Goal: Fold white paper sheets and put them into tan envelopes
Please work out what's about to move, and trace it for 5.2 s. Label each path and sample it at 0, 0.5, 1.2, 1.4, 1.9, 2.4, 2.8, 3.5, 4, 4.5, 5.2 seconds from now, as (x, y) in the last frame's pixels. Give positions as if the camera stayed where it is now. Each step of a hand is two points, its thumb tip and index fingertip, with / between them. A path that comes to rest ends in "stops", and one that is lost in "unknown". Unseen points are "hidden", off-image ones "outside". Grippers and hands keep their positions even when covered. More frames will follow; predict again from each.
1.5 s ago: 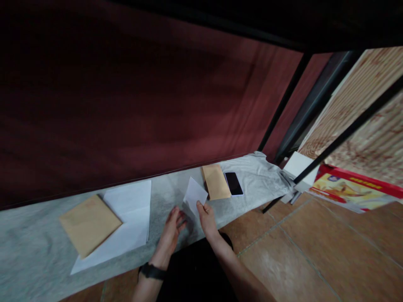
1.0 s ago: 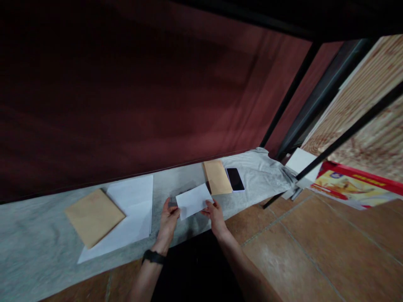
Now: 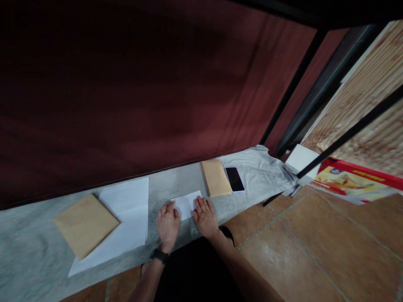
left hand: (177, 210)/(177, 202) (195, 212)/(192, 200) (202, 206)/(203, 195) (202, 203)/(203, 193) (195, 219)/(194, 205) (196, 216)/(194, 204) (191, 207)/(194, 201) (178, 209)/(173, 207) (175, 213)/(170, 204) (175, 213)/(174, 205) (185, 212)/(180, 200)
right hand: (194, 212)/(195, 201) (196, 214)/(196, 202) (200, 218)/(200, 205) (200, 218)/(200, 205) (201, 216)/(200, 204) (203, 209)/(199, 199) (202, 204)/(202, 195) (197, 207)/(197, 205) (200, 205)/(201, 191) (190, 210)/(189, 199) (190, 210)/(191, 198)

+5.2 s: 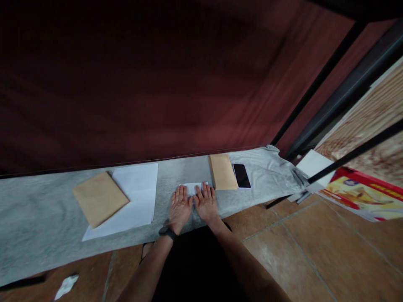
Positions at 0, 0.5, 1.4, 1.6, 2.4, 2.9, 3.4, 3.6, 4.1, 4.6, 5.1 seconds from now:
left hand: (190, 199)/(186, 188) (188, 193)/(187, 185) (194, 202)/(192, 191) (189, 202)/(184, 190) (189, 203)/(184, 190) (192, 206)/(189, 193) (193, 220)/(193, 203) (193, 221)/(193, 204) (193, 222)/(193, 204) (193, 226)/(192, 206) (191, 224)/(188, 205)
right hand: (195, 198)/(197, 187) (195, 198)/(196, 187) (196, 197)/(197, 187) (196, 196)/(199, 186) (195, 198)/(198, 187) (198, 199)/(202, 187) (198, 199)/(202, 187) (198, 199)/(202, 187) (197, 210)/(195, 198) (201, 214)/(200, 201) (204, 214)/(204, 201)

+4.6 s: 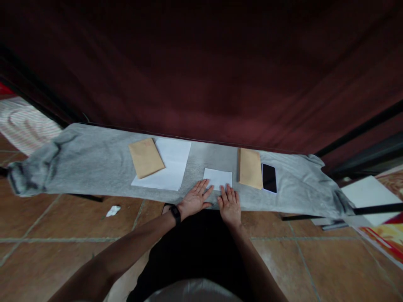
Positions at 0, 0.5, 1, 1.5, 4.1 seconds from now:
folded white paper sheet: (217, 179) (217, 179) (217, 179) (218, 178) (227, 180)
left hand: (210, 206)/(214, 188) (209, 204)/(211, 187) (209, 186)/(206, 177) (220, 187)/(221, 177) (204, 208)/(201, 206)
right hand: (219, 199)/(221, 187) (223, 200)/(225, 188) (222, 199)/(226, 188) (222, 198)/(226, 187) (219, 196)/(214, 196)

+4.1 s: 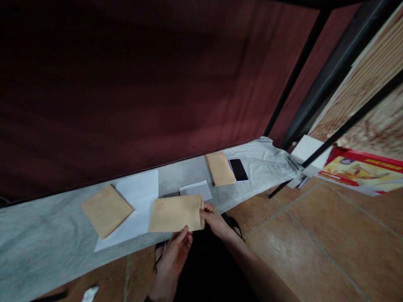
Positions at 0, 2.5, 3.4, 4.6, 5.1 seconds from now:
folded white paper sheet: (196, 190) (196, 190) (194, 193) (205, 205) (205, 203)
tan envelope: (177, 214) (196, 243) (159, 234) (165, 225) (179, 215)
left hand: (189, 230)/(185, 230) (191, 254)/(205, 233) (169, 240)/(154, 222) (174, 233)/(158, 214) (186, 225)/(171, 204)
right hand: (196, 210)/(193, 213) (217, 254)/(227, 236) (205, 195)/(206, 191) (221, 196)/(217, 198) (211, 199)/(209, 202)

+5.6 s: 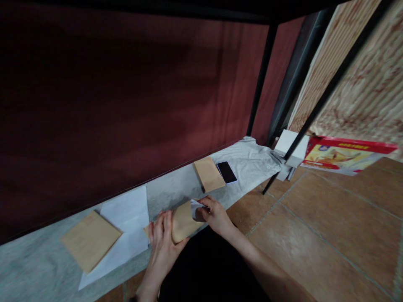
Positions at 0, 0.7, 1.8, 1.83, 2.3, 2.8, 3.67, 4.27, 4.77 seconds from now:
tan envelope: (176, 224) (179, 216) (172, 203) (171, 204) (172, 205) (173, 205) (173, 200) (172, 202) (176, 205)
left hand: (185, 232)/(169, 212) (186, 227)/(177, 205) (192, 216)/(188, 213) (192, 216)/(188, 213) (195, 218)/(189, 214) (196, 217)/(192, 213) (194, 212)/(189, 211) (190, 201)/(188, 193) (175, 193)/(169, 186)
right hand: (202, 211)/(195, 208) (204, 207)/(202, 208) (193, 201)/(196, 203) (193, 202)/(196, 203) (192, 205)/(195, 204) (194, 206)/(196, 206) (196, 204)/(192, 196) (193, 212)/(187, 204) (193, 212)/(187, 205)

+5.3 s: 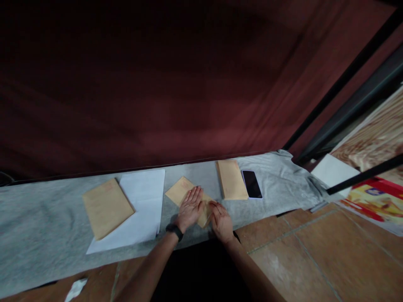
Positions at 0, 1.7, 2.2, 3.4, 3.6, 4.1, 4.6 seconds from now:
tan envelope: (189, 200) (199, 188) (198, 194) stops
left hand: (202, 202)/(203, 190) (198, 223)/(207, 211) (196, 224)/(204, 215) (195, 225)/(202, 217) (196, 223)/(202, 217) (207, 195)/(210, 185) (209, 187)/(210, 177)
right hand: (214, 215)/(207, 204) (206, 179)/(207, 177) (200, 193)/(199, 184) (197, 217)/(192, 206) (200, 234)/(199, 214) (200, 233)/(199, 215) (201, 232)/(197, 217)

